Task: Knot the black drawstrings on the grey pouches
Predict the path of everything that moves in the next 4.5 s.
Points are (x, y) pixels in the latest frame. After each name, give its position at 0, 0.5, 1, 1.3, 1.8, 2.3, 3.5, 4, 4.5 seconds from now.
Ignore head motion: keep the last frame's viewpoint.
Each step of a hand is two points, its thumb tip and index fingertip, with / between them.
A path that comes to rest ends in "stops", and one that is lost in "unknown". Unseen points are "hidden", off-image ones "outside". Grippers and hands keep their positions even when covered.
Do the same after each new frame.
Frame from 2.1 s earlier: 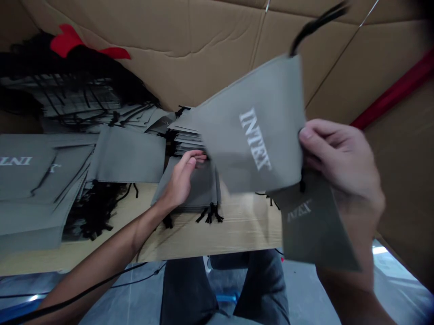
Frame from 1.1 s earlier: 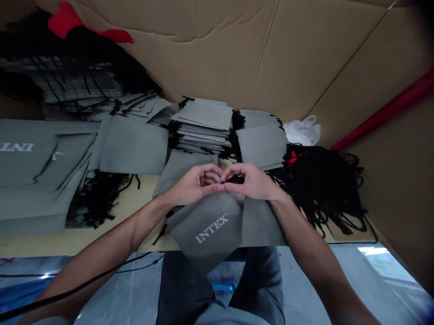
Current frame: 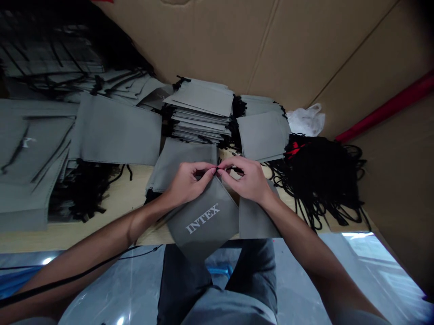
grey INTEX drawstring pouch: (204, 218) (206, 217) (208, 217) (212, 193) (201, 139) (200, 118) (206, 130) (197, 138) (210, 119)
grey INTEX drawstring pouch: (258, 217) (259, 220) (262, 221) (286, 215) (288, 181) (260, 148) (264, 170) (297, 159) (274, 149)
left hand: (219, 169)/(220, 171) (218, 170)/(217, 166) (217, 167)/(218, 167) (225, 129)/(230, 131) (218, 75)/(221, 72) (207, 69)/(220, 67) (201, 93)/(234, 77) (212, 69)/(215, 67) (216, 97)/(222, 76)
right hand: (221, 170)/(219, 170) (220, 169)/(218, 168) (225, 168)/(221, 168) (237, 136)/(231, 133) (238, 90)/(239, 77) (233, 84)/(230, 71) (230, 97)/(225, 82) (231, 82)/(230, 66) (233, 83)/(227, 70)

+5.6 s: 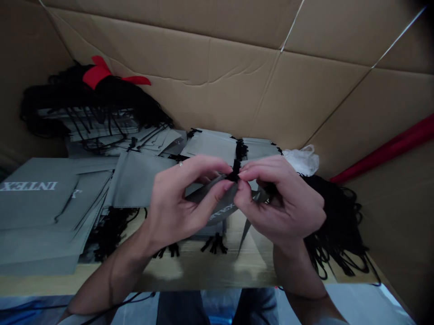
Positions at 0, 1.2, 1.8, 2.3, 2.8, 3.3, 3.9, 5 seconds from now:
grey INTEX drawstring pouch: (216, 206) (224, 200) (220, 224) (221, 220) (210, 233) (194, 241) (208, 223) (192, 254)
grey INTEX drawstring pouch: (245, 232) (260, 254) (248, 240) (263, 245) (266, 247) (259, 246) stops
left hand: (230, 186)/(234, 173) (221, 189)/(235, 186) (239, 180)/(233, 175) (235, 187)/(235, 184) (233, 198)/(231, 186) (218, 195)/(221, 205) (221, 191)/(223, 198) (225, 198)/(218, 213)
right hand: (242, 177)/(237, 182) (240, 184)/(237, 186) (241, 181)/(239, 180) (238, 182)/(245, 171) (226, 200)/(231, 200) (222, 203)/(227, 199) (220, 200)/(228, 191) (222, 206)/(225, 202)

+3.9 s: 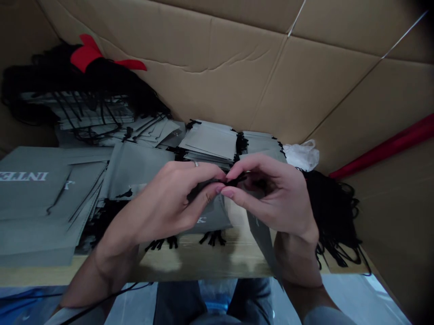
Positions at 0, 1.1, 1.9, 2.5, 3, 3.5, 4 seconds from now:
grey INTEX drawstring pouch: (207, 217) (191, 249) (168, 263) (195, 235) (192, 245) (186, 254) (202, 240)
grey INTEX drawstring pouch: (262, 238) (262, 241) (265, 237) (260, 241) (252, 238) (249, 212) (239, 209)
left hand: (221, 184)/(224, 191) (226, 191)/(218, 207) (225, 188)/(213, 204) (220, 182)/(223, 190) (217, 182)/(212, 202) (219, 172)/(206, 195) (242, 189)/(237, 176)
right hand: (220, 193)/(229, 184) (222, 200)/(226, 195) (233, 186)/(236, 187) (233, 175)/(236, 188) (242, 175)/(241, 189) (255, 184)/(244, 176) (236, 203)/(222, 169)

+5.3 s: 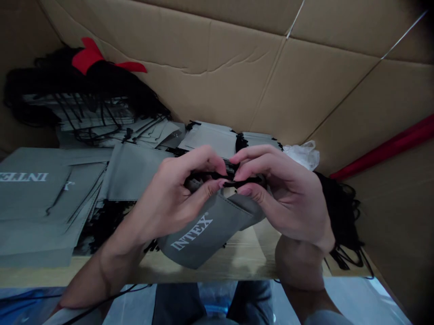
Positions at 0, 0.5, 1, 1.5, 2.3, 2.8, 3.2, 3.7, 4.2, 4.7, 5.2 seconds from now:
grey INTEX drawstring pouch: (202, 230) (209, 228) (198, 228) (197, 233) (198, 233) (205, 232) (195, 232) (189, 240) (190, 243) (184, 261) (177, 255)
grey INTEX drawstring pouch: (248, 212) (250, 215) (257, 221) (255, 212) (252, 212) (251, 222) (243, 217) (239, 229) (229, 220) (225, 232) (236, 229)
left hand: (228, 181)/(225, 180) (237, 187)/(230, 171) (230, 175)/(227, 171) (230, 176)/(229, 173) (228, 177)/(228, 174) (237, 184)/(223, 173) (224, 180)/(225, 188) (217, 180)/(216, 198) (219, 182)/(215, 199) (223, 189)/(215, 207) (225, 178)/(216, 193)
right hand: (232, 189)/(236, 185) (230, 175)/(238, 166) (241, 188)/(242, 187) (241, 186)/(241, 167) (241, 182)/(234, 180) (227, 192)/(226, 185) (232, 185)/(228, 180) (234, 188)/(236, 195) (221, 203)/(225, 191) (227, 198)/(232, 199) (231, 202)/(237, 182)

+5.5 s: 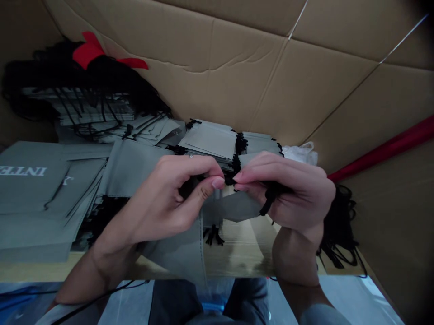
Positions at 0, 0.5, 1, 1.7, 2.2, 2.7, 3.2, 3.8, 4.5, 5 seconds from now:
grey INTEX drawstring pouch: (178, 248) (152, 249) (199, 238) (203, 235) (203, 258) (204, 270) (222, 217) (222, 213) (222, 204) (219, 214)
grey INTEX drawstring pouch: (234, 206) (251, 235) (261, 239) (245, 222) (257, 224) (259, 225) (256, 228) (245, 222) (244, 229) (236, 226)
right hand: (236, 186)/(235, 190) (218, 217)/(210, 168) (230, 194)/(240, 185) (228, 190)/(246, 185) (232, 184)/(248, 183) (235, 185)/(249, 185) (240, 180)/(249, 178) (243, 175)/(241, 179) (245, 180)/(244, 185) (244, 179)/(239, 181)

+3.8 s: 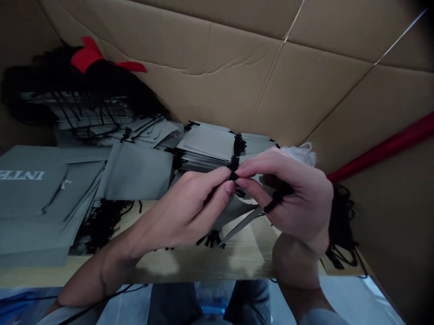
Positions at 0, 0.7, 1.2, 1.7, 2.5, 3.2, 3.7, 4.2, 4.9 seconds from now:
grey INTEX drawstring pouch: (220, 215) (220, 205) (217, 216) (201, 219) (208, 218) (224, 216) (216, 216) (221, 217) (209, 238)
grey INTEX drawstring pouch: (243, 223) (242, 230) (234, 228) (245, 238) (256, 274) (243, 258) (237, 248) (233, 233) (229, 258)
left hand: (234, 183)/(219, 203) (228, 183)/(237, 188) (215, 171)/(231, 182) (218, 177)/(225, 186) (222, 188)/(231, 198) (228, 203)/(243, 200) (229, 189)/(234, 198) (232, 182)/(234, 173) (231, 188)/(230, 191)
right hand: (241, 176)/(238, 181) (243, 181)/(242, 187) (242, 180)/(236, 183) (223, 191)/(235, 184) (236, 204)/(240, 199) (244, 194)/(247, 195) (238, 195)/(247, 198) (238, 183)/(240, 187) (235, 190)/(241, 190)

